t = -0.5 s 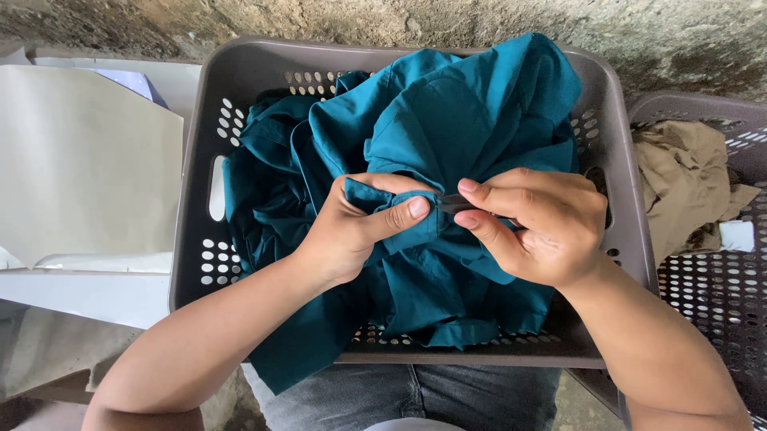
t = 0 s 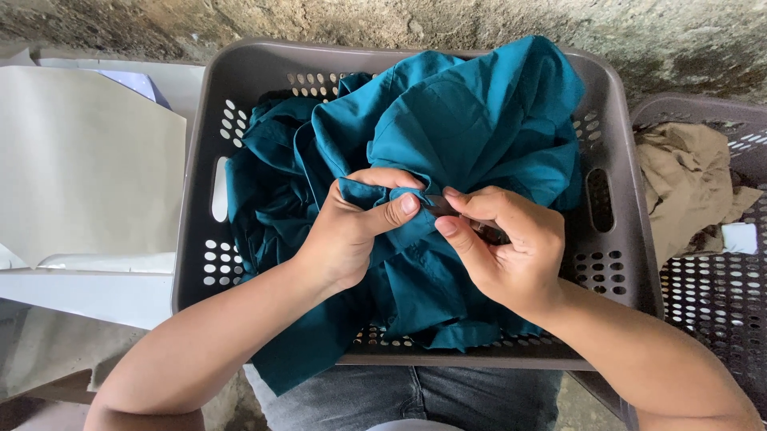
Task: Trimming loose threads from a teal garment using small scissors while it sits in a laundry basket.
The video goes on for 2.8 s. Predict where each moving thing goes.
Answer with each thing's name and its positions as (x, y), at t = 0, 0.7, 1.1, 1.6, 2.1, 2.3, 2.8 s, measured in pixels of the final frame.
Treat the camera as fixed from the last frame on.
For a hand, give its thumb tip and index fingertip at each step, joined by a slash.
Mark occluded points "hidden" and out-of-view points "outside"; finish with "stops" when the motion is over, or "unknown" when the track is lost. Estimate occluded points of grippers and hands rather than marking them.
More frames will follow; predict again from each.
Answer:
small black thread scissors: (463, 215) (459, 215) (458, 214) (467, 210) (507, 188) (509, 194) (492, 200)
left hand: (415, 203)/(415, 190) (417, 203)/(420, 190) (420, 203)/(424, 194) (414, 192)/(418, 178) (430, 193)/(433, 210) (438, 210)/(446, 205) (431, 216)/(445, 218)
right hand: (443, 224)/(454, 207) (441, 223)/(449, 205) (438, 220)/(450, 205) (443, 212)/(454, 198) (459, 178)/(466, 187) (467, 176)/(467, 200) (460, 186)/(454, 207)

